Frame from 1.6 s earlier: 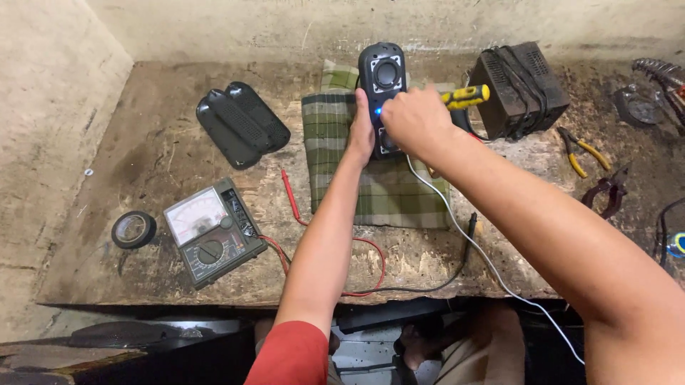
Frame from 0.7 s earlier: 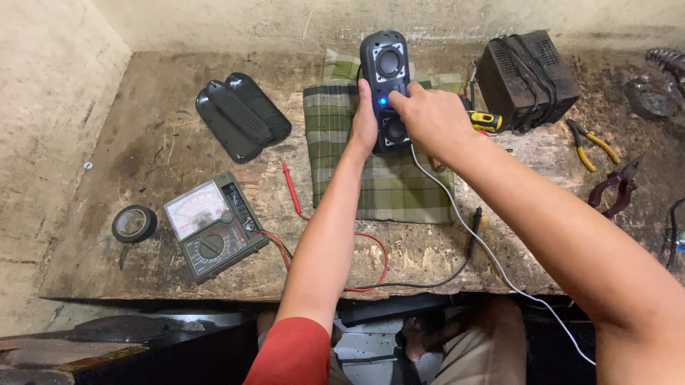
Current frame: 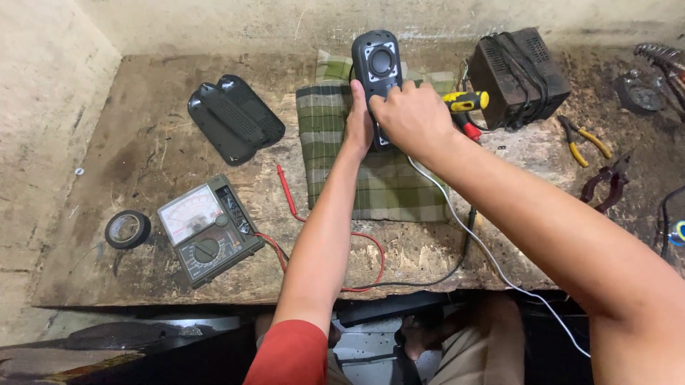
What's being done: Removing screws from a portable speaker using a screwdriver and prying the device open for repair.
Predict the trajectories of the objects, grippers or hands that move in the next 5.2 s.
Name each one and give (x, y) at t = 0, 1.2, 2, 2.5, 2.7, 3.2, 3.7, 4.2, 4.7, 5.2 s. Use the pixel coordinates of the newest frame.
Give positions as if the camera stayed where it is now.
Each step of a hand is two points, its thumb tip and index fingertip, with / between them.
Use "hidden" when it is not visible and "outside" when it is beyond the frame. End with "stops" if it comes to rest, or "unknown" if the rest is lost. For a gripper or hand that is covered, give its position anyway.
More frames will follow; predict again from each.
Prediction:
black portable speaker: (380, 89) (380, 85) (378, 89) (365, 99) (369, 109) (358, 120) (358, 120) (358, 120) (375, 104) (382, 97)
yellow and black screwdriver: (447, 103) (438, 91) (455, 97) (472, 131) (479, 140) (459, 142) (446, 154) (422, 167) (423, 169) (428, 220)
left hand: (358, 78)/(370, 90) (371, 93)/(361, 82) (355, 79)/(368, 86) (345, 75)/(383, 87) (361, 80)/(368, 120) (378, 98)/(379, 102) (210, 108)/(209, 115) (181, 141)/(160, 143) (341, 86)/(348, 111) (361, 81)/(362, 80)
right hand: (390, 109)/(388, 107) (377, 104)/(378, 103) (393, 101)/(386, 95) (415, 117)/(423, 111) (425, 126)/(430, 118) (402, 123)/(407, 117) (440, 129)/(451, 126) (373, 139)/(398, 126) (408, 122)/(411, 134) (464, 135)/(461, 126)

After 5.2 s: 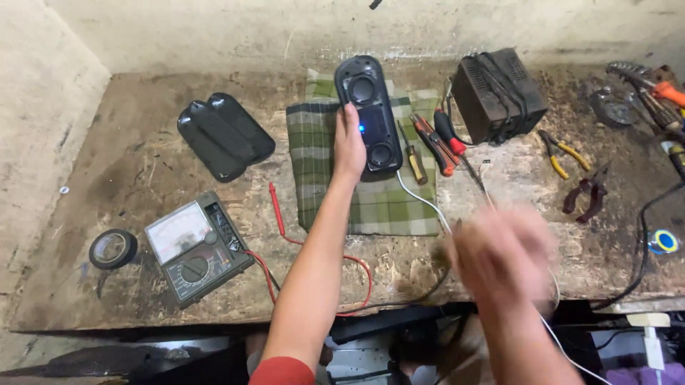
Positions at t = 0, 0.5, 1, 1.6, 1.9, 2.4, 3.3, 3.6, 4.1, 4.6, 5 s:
yellow and black screwdriver: (416, 242) (425, 329) (406, 199) (417, 164) (428, 152) (429, 153) (430, 146) (427, 137) (432, 130) (428, 137) (436, 126)
left hand: (348, 105)/(349, 103) (334, 118)/(337, 115) (336, 116)/(345, 118) (395, 135)/(367, 121) stops
right hand: (448, 160)/(445, 150) (570, 364)/(539, 384) (392, 213)/(394, 196) (417, 187)/(431, 161) (428, 167)/(431, 149) (434, 164)/(435, 151) (432, 156)/(426, 140) (435, 151)/(431, 133) (416, 120)/(438, 151) (405, 125)/(431, 132) (429, 137)/(432, 124)

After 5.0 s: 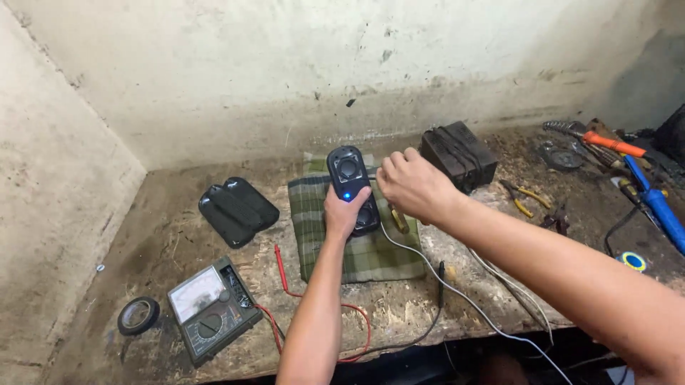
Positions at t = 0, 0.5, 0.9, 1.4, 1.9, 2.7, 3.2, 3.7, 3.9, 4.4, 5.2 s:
yellow and black screwdriver: (396, 181) (393, 187) (398, 184) (402, 184) (414, 181) (391, 296) (399, 184) (386, 176) (382, 174) (391, 175) (394, 172)
right hand: (392, 189)/(393, 180) (388, 185)/(388, 185) (387, 186)/(394, 193) (392, 194)/(404, 189) (397, 191)/(402, 186) (364, 308)/(370, 294) (401, 191)/(412, 155) (393, 179)/(401, 162) (383, 180)/(396, 160) (389, 187)/(395, 171) (375, 186)/(377, 171)

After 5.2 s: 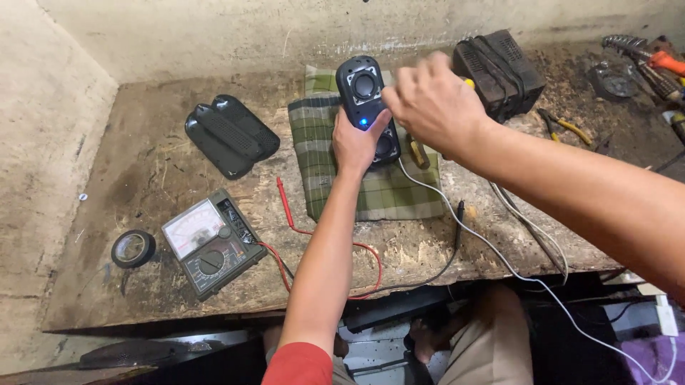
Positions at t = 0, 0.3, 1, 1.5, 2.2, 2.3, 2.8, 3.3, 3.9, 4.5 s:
black portable speaker: (368, 110) (369, 111) (371, 110) (371, 110) (369, 110) (369, 110) (368, 110) (366, 112) (360, 113) (355, 115)
yellow and black screwdriver: (430, 90) (421, 93) (445, 90) (445, 73) (449, 75) (449, 72) (447, 85) (451, 87) (402, 106) (419, 98)
left hand: (387, 111)/(359, 105) (388, 112)/(361, 109) (390, 111)/(360, 110) (390, 113)/(361, 111) (389, 111)/(359, 111) (389, 110)/(359, 111) (389, 112)/(358, 112) (387, 109)/(358, 113) (376, 111)/(348, 111) (371, 114)/(341, 115)
right hand: (404, 107)/(408, 88) (403, 103)/(432, 117) (400, 107)/(405, 103) (390, 91)/(414, 96) (396, 95)/(411, 93) (401, 98)/(410, 98) (393, 96)/(404, 96) (398, 99)/(393, 91) (374, 95)/(387, 99) (368, 98)/(377, 89)

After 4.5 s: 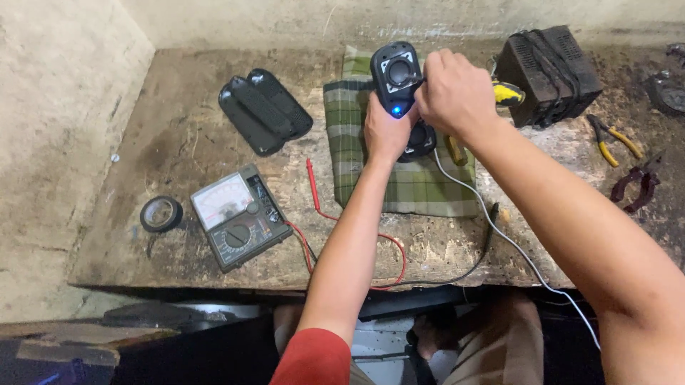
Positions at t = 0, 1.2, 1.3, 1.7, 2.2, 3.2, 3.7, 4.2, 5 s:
black portable speaker: (404, 101) (423, 100) (422, 101) (433, 101) (429, 94) (426, 94) (428, 96) (428, 97) (423, 103)
yellow and black screwdriver: (479, 91) (473, 163) (497, 184) (511, 156) (499, 103) (473, 103) (456, 104) (462, 104) (467, 108)
left hand: (422, 101)/(388, 99) (441, 104)/(413, 94) (443, 106)/(410, 93) (458, 111)/(418, 88) (454, 103)/(413, 86) (444, 101)/(416, 88) (444, 107)/(413, 82) (443, 111)/(411, 85) (428, 98)/(410, 79)
right hand: (423, 85)/(435, 75) (489, 132)/(484, 131) (534, 156)/(520, 154) (506, 128)/(499, 135) (473, 108)/(487, 97) (483, 115)/(503, 101) (462, 114)/(473, 99) (464, 123)/(474, 114) (433, 116)/(444, 122)

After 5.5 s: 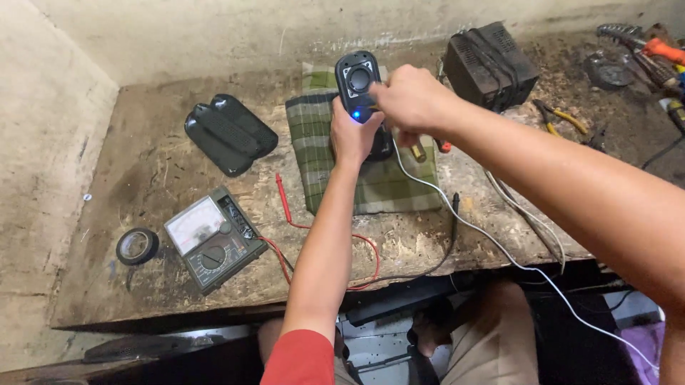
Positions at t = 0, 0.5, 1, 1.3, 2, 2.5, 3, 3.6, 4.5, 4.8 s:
black portable speaker: (364, 105) (362, 107) (364, 108) (366, 110) (366, 110) (368, 110) (367, 109) (371, 108) (375, 108) (377, 108)
yellow and black screwdriver: (396, 109) hidden hidden hidden hidden hidden hidden (429, 97) (438, 104) (435, 97)
right hand: (373, 85)/(388, 124) (348, 93)/(380, 110) (378, 121)/(386, 114) (384, 115)/(399, 113) (375, 116)/(394, 113) (381, 106)/(397, 107) (380, 107)/(395, 113) (385, 112)/(399, 105) (387, 110)/(390, 116) (384, 111)/(391, 100)

